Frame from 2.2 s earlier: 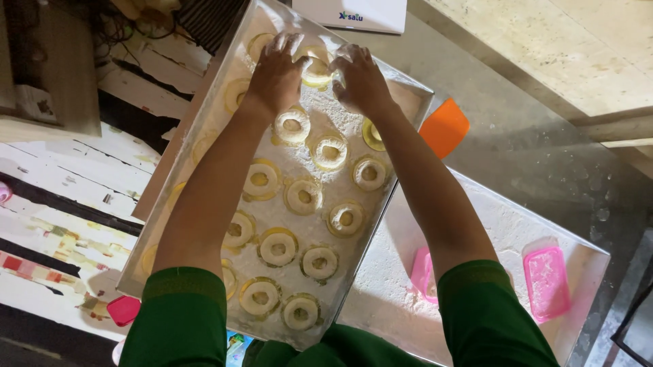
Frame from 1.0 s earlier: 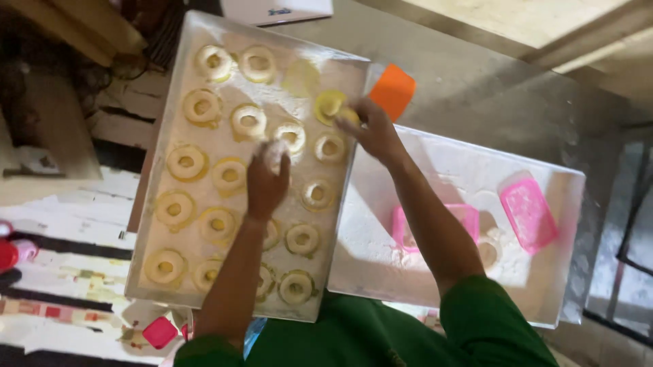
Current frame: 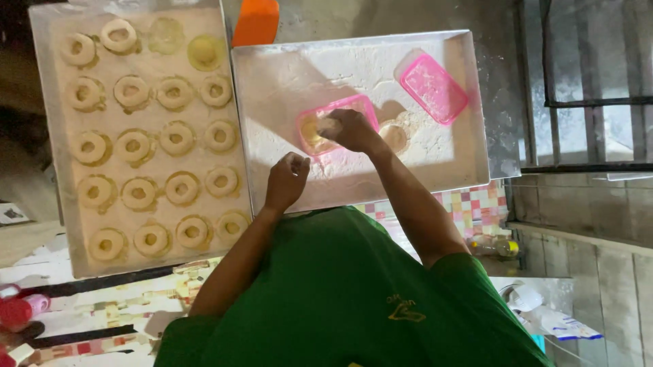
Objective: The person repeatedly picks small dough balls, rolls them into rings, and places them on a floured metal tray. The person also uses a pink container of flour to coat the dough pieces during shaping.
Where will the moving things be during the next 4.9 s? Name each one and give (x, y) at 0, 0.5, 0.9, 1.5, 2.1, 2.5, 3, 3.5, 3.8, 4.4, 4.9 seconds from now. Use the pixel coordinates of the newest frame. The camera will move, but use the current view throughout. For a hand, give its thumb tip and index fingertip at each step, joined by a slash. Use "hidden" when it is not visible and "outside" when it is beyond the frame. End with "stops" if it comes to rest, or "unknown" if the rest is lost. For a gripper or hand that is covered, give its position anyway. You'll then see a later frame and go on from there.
dough piece shaped into a ring: (324, 125) (311, 129) (366, 108) (384, 144) (350, 163) stops
round cream dough mold cup: (393, 137) (393, 137) (393, 137) (380, 147) (357, 164) (356, 165) (344, 165) (339, 169) (339, 167) stops
round cream mold press lid: (406, 121) (406, 121) (406, 121) (406, 121) (406, 121) (407, 129) (353, 163) (345, 169) (344, 166) (385, 151) (347, 160)
pink flour container: (338, 125) (338, 125) (325, 103) stops
left hand: (309, 161)/(304, 167) (309, 138)/(308, 150) (281, 111)/(294, 135) (373, 156)/(377, 122) (353, 170)/(352, 154) (350, 161)/(357, 152) (331, 156)/(327, 148) (331, 159)/(329, 156) (332, 157)/(330, 151) (325, 156)/(328, 150) (329, 158)/(324, 160)
right hand: (322, 135)/(328, 122) (309, 142)/(316, 123) (358, 112)/(368, 95) (383, 149)/(392, 134) (398, 143)/(410, 123) (395, 141)/(406, 129) (348, 175)/(350, 147) (348, 181)/(340, 158) (348, 181)/(341, 156) (375, 159)/(386, 139) (347, 177)/(343, 150)

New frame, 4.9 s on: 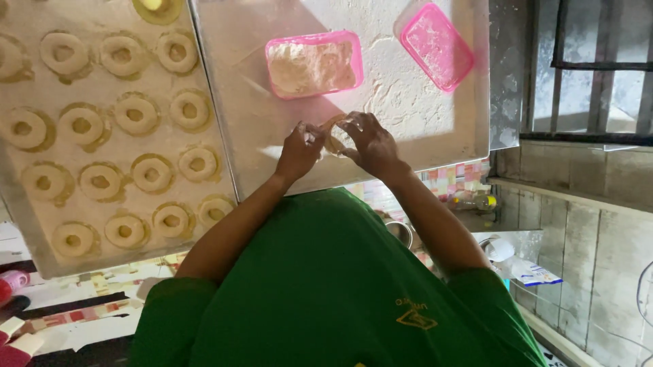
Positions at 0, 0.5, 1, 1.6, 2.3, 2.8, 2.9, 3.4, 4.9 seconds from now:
dough piece shaped into a ring: (346, 136) (346, 136) (346, 136) (346, 136) (346, 136) (346, 134) (346, 135) (324, 127) (309, 123)
round cream dough mold cup: (338, 137) (342, 138) (341, 141) (342, 138) (337, 136) (345, 133) (346, 134) (372, 115) (391, 112)
round cream mold press lid: (343, 135) (345, 137) (343, 141) (344, 137) (360, 128) (406, 85) stops
left hand: (323, 134)/(317, 134) (335, 131)/(320, 136) (337, 132)/(321, 140) (332, 133)/(320, 140) (324, 129)/(320, 137) (350, 159)/(341, 107) (354, 163)/(339, 111) (303, 113)/(310, 109) (284, 135)/(290, 126)
right hand: (343, 154)/(339, 125) (356, 139)/(360, 126) (353, 140)/(361, 130) (358, 138)/(361, 128) (357, 138)/(371, 112) (383, 118)/(394, 105) (372, 131)/(376, 115) (358, 120)/(376, 92) (304, 148)/(300, 115)

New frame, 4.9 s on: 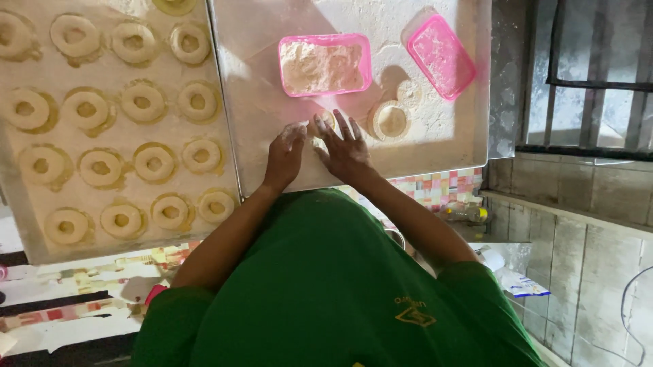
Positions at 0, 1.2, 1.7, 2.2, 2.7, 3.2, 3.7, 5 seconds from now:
dough piece shaped into a ring: (322, 124) (357, 138) (370, 141) (380, 129) (386, 133) (379, 146) (384, 136) (372, 142)
left hand: (301, 133)/(307, 125) (338, 128)/(344, 100) (359, 150)/(370, 109) (367, 149)/(374, 107) (376, 141)/(377, 93) (370, 154)/(383, 80) (370, 173)/(388, 91) (370, 162)/(371, 98)
right hand: (316, 148)/(316, 116) (356, 144)/(377, 104) (371, 129)/(397, 94) (391, 110)/(428, 77) (387, 132)/(412, 85) (365, 150)/(379, 99) (383, 113)/(421, 76) (359, 142)/(379, 100)

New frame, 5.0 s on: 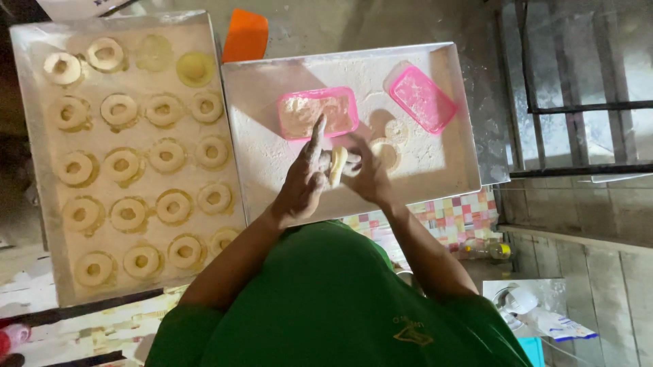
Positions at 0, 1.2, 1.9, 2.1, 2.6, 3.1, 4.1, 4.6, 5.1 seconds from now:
dough piece shaped into a ring: (338, 165) (334, 177) (333, 169) (342, 169) (346, 172) (338, 176) (333, 176) (340, 172) (323, 168)
left hand: (321, 175)/(321, 124) (318, 142)/(334, 143) (309, 143)/(328, 131) (299, 147)/(324, 130) (323, 155)/(339, 140) (328, 155)/(343, 131) (313, 155)/(331, 139) (295, 154)/(321, 137) (290, 151)/(311, 137)
right hand: (334, 170)/(347, 132) (356, 159)/(342, 152) (358, 150)/(342, 144) (365, 152)/(357, 153) (380, 142)/(362, 143) (362, 149)/(341, 150) (361, 146)/(339, 147) (358, 154)/(364, 136) (352, 135)/(335, 132)

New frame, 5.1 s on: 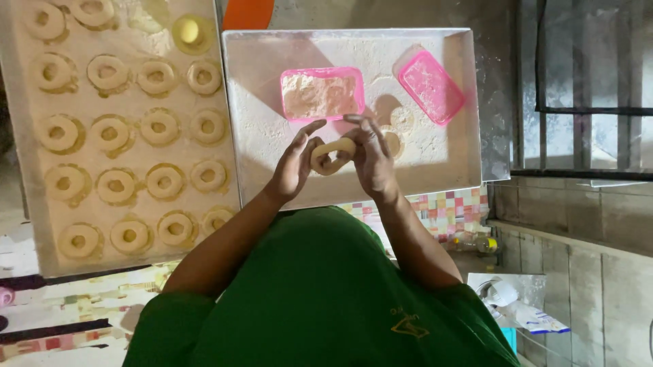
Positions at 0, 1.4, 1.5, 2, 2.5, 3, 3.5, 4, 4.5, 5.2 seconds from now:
dough piece shaped into a ring: (333, 156) (323, 103) (324, 104) (326, 108) (325, 105) (323, 109) (332, 114) (339, 114) (342, 114) (333, 114)
left hand: (300, 136)/(321, 122) (287, 126)/(277, 114) (288, 128)/(279, 116) (293, 96)/(285, 75) (310, 74)/(326, 75) (286, 76)/(310, 68) (307, 80)/(330, 79) (304, 76)/(331, 70) (320, 91)/(338, 87) (304, 112)/(311, 91)
right hand: (366, 123)/(347, 118) (305, 106)/(317, 91) (310, 107)/(323, 95) (314, 113)/(317, 96) (325, 68)/(319, 69) (331, 91)/(331, 81) (360, 71)/(336, 74) (358, 97)/(372, 78) (359, 94)/(376, 78) (373, 67)/(354, 72)

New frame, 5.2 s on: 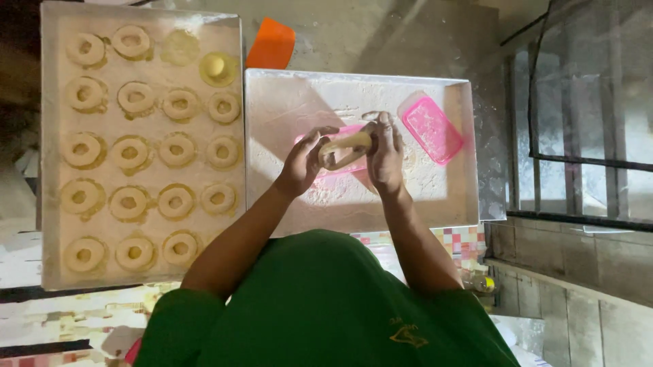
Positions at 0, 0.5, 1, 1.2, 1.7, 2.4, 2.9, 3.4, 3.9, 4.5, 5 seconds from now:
dough piece shaped into a ring: (344, 151) (245, 112) (167, 24) (176, 34) (177, 40) stops
small yellow dough ball: (216, 67) (216, 67) (216, 67) (216, 67) (216, 67) (218, 64) (309, 136) (322, 150) (321, 149) (328, 154) (388, 182)
left hand: (326, 149)/(334, 131) (216, 95)/(210, 82) (112, 5)/outside (117, 10)/outside (111, 11)/(124, 5) (125, 28)/(124, 8) (219, 111)/(219, 101) (271, 173)/(272, 170) (292, 198)/(292, 194) (317, 206)/(317, 200) (342, 182)/(336, 169)
right hand: (389, 115)/(371, 118) (217, 73)/(222, 74) (136, 6)/outside (143, 8)/outside (145, 8)/outside (187, 51)/(178, 27) (270, 126)/(277, 111) (306, 167)/(321, 136) (310, 165)/(317, 143) (317, 173)/(324, 158) (395, 186)/(418, 166)

